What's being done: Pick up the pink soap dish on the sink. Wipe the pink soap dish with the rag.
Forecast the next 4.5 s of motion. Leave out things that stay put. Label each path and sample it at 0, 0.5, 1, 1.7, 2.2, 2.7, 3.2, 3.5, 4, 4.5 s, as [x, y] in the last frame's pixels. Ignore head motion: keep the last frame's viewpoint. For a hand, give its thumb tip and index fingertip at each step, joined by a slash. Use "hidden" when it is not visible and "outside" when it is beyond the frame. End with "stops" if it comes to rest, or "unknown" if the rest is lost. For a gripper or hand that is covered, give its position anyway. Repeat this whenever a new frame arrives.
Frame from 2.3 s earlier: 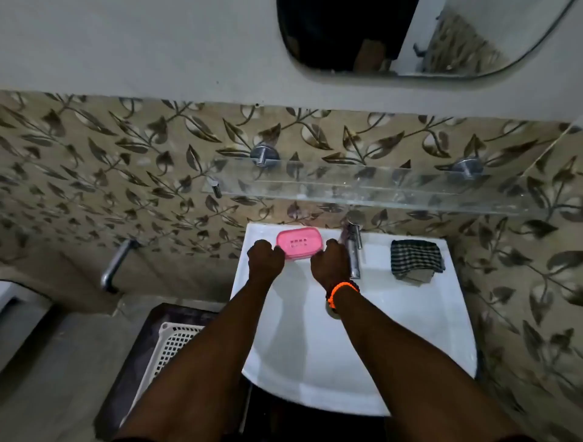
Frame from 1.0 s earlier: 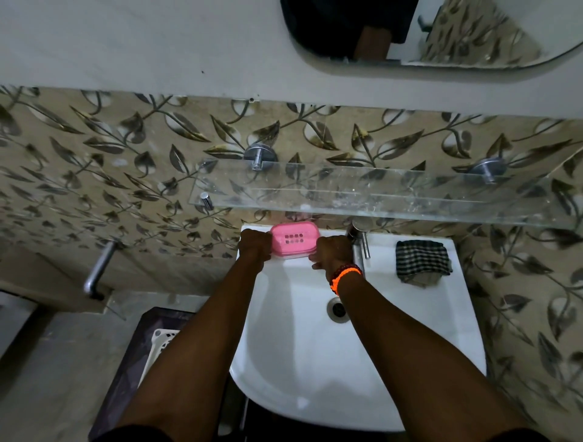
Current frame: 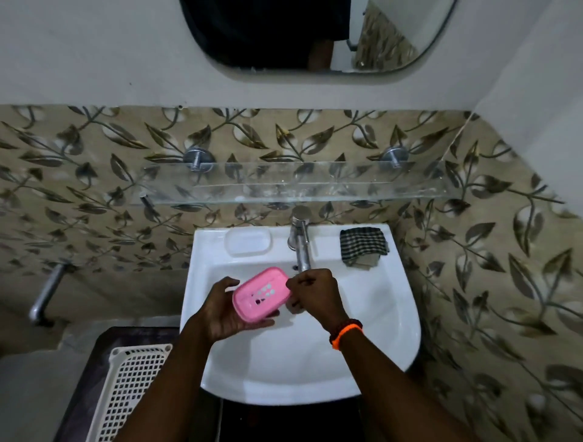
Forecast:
pink soap dish: [261, 294] [301, 320] [297, 309] [295, 299] [290, 292] [282, 287] [281, 289] [284, 288] [280, 286] [285, 294]
checkered rag: [363, 245] [363, 245] [362, 245] [366, 275] [298, 265] [289, 343] [296, 346] [301, 348] [286, 312] [296, 323]
left hand: [246, 284]/[271, 295] [291, 297]/[317, 325] [295, 289]/[314, 310] [275, 260]/[316, 279] [274, 256]/[312, 268] [280, 257]/[308, 269] [276, 255]/[301, 265] [273, 251]/[307, 266] [265, 248]/[303, 263] [272, 251]/[309, 270]
right hand: [291, 286]/[291, 293] [358, 274]/[355, 280] [384, 246]/[382, 244] [375, 224]/[379, 225] [298, 276]/[291, 257] [284, 290]/[276, 281] [286, 276]/[271, 274] [292, 277]/[290, 261] [291, 300]/[281, 279] [300, 293]/[286, 284]

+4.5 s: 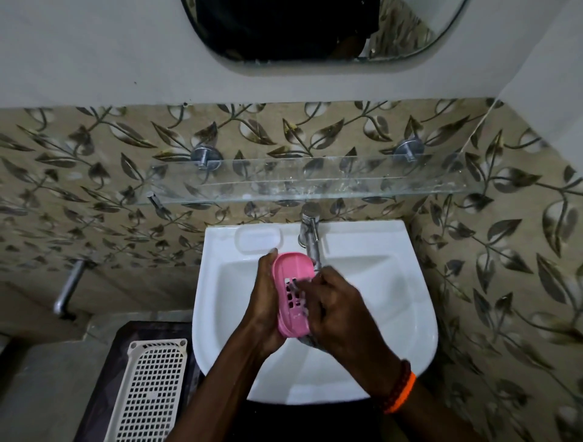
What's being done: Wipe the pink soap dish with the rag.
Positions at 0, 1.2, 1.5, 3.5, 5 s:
pink soap dish: [292, 294] [293, 279] [295, 279] [278, 285] [287, 290]
checkered rag: [305, 324] [293, 349] [310, 306] [297, 340] [300, 310]
left hand: [279, 251]/[317, 270] [272, 238]/[310, 258] [278, 240]/[316, 263] [299, 262]/[318, 273] [287, 254]/[317, 275]
right hand: [308, 293]/[294, 284] [300, 309]/[294, 310] [313, 302]/[308, 301] [289, 274]/[285, 286] [305, 278]/[301, 270]

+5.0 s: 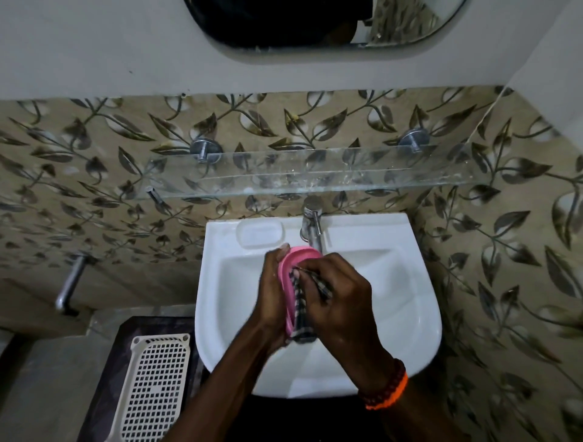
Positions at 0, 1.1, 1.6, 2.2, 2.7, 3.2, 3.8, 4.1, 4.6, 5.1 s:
pink soap dish: [291, 285] [290, 277] [284, 284] [295, 299] [304, 290] [300, 309] [293, 302] [294, 298] [315, 279] [294, 295]
checkered rag: [304, 305] [301, 337] [306, 318] [321, 296] [336, 322] [345, 309] [349, 301] [342, 313] [375, 335] [344, 315]
left hand: [290, 249]/[322, 270] [272, 237]/[306, 250] [263, 246]/[304, 255] [287, 243]/[326, 259] [288, 252]/[320, 280] [296, 258]/[314, 295] [321, 269]/[323, 294] [330, 265]/[333, 287] [308, 263]/[326, 278] [317, 267]/[323, 289]
right hand: [309, 273]/[305, 265] [305, 302]/[302, 299] [310, 295]/[322, 272] [341, 261]/[336, 252] [338, 266]/[329, 260] [317, 285]/[306, 278] [314, 287]/[306, 277] [332, 274]/[334, 249] [352, 262]/[361, 250] [326, 280]/[317, 273]

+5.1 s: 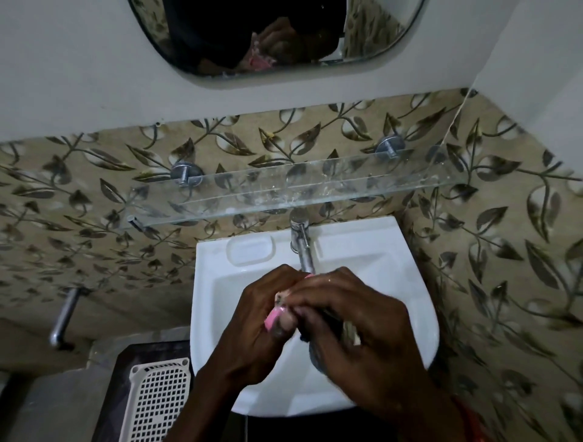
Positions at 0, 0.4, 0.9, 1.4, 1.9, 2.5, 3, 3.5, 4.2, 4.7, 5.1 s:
pink soap dish: [274, 316] [292, 319] [305, 288] [301, 284] [284, 290] [285, 283] [289, 274] [301, 302] [292, 301] [295, 290] [300, 278]
checkered rag: [324, 333] [327, 330] [355, 327] [323, 323] [328, 304] [322, 316] [329, 318] [332, 299] [310, 292] [323, 321] [329, 315]
left hand: [291, 288]/[306, 306] [317, 318]/[320, 305] [296, 292]/[301, 283] [293, 295]/[304, 274] [289, 292]/[292, 288] [266, 293]/[274, 279] [273, 274]/[272, 267] [307, 290]/[309, 289] [291, 299]/[289, 310] [286, 299]/[290, 301] [294, 290]/[290, 286]
right hand: [304, 298]/[294, 292] [319, 294]/[310, 294] [352, 277]/[352, 266] [344, 265]/[334, 260] [310, 277]/[299, 275] [340, 255]/[331, 248] [338, 270]/[337, 269] [323, 261]/[317, 256] [314, 267]/[307, 264] [331, 265]/[325, 260] [340, 257]/[337, 248]

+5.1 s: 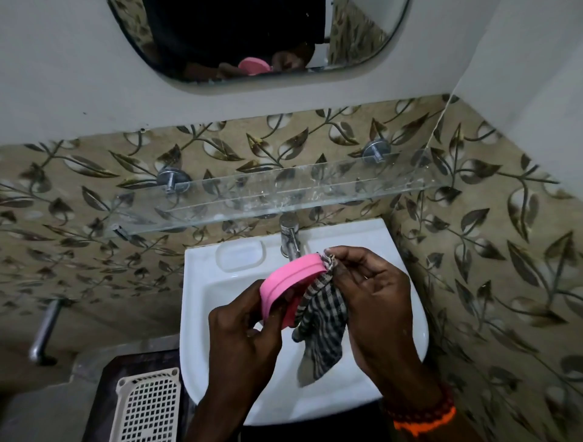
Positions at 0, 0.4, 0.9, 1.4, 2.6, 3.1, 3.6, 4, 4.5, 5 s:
pink soap dish: [291, 284] [291, 290] [290, 288] [288, 286] [294, 306] [309, 320] [299, 308] [271, 293] [265, 291] [269, 310]
checkered rag: [321, 321] [321, 324] [325, 300] [311, 318] [322, 337] [347, 335] [358, 337] [327, 347] [333, 294] [276, 278]
left hand: [285, 297]/[281, 293] [296, 295]/[293, 291] [278, 315]/[292, 321] [282, 310]/[279, 326] [270, 331]/[276, 307] [279, 329]/[291, 311] [273, 311]/[285, 291] [289, 326]/[264, 257] [218, 260]/[275, 251] [230, 260]/[294, 263]
right hand: [331, 262]/[327, 254] [331, 270]/[325, 272] [278, 302]/[271, 300] [287, 296]/[289, 296] [328, 259]/[328, 261] [337, 273]/[338, 275] [338, 289]/[331, 277] [315, 291]/[314, 277] [334, 274]/[334, 241] [287, 292]/[259, 265]

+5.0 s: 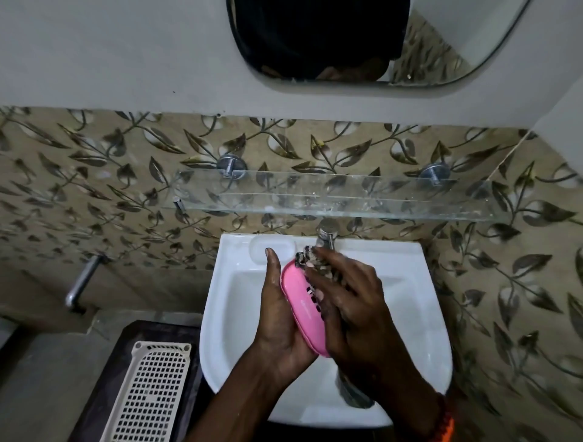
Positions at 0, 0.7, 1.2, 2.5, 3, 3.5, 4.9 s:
pink soap dish: [306, 307] [306, 292] [299, 303] [314, 329] [317, 328] [316, 329] [302, 331]
checkered rag: [321, 278] [304, 309] [318, 314] [338, 333] [343, 348] [341, 332] [318, 287]
left hand: [277, 251]/[338, 267] [283, 248]/[333, 272] [292, 255]/[332, 273] [297, 256]/[325, 306] [306, 256]/[332, 308] [297, 254]/[342, 295] [282, 255]/[335, 274]
right hand: [329, 294]/[307, 262] [319, 312]/[306, 299] [320, 272]/[317, 266] [339, 285]/[336, 281] [340, 286]/[336, 286] [340, 286]/[338, 273] [307, 279]/[305, 272]

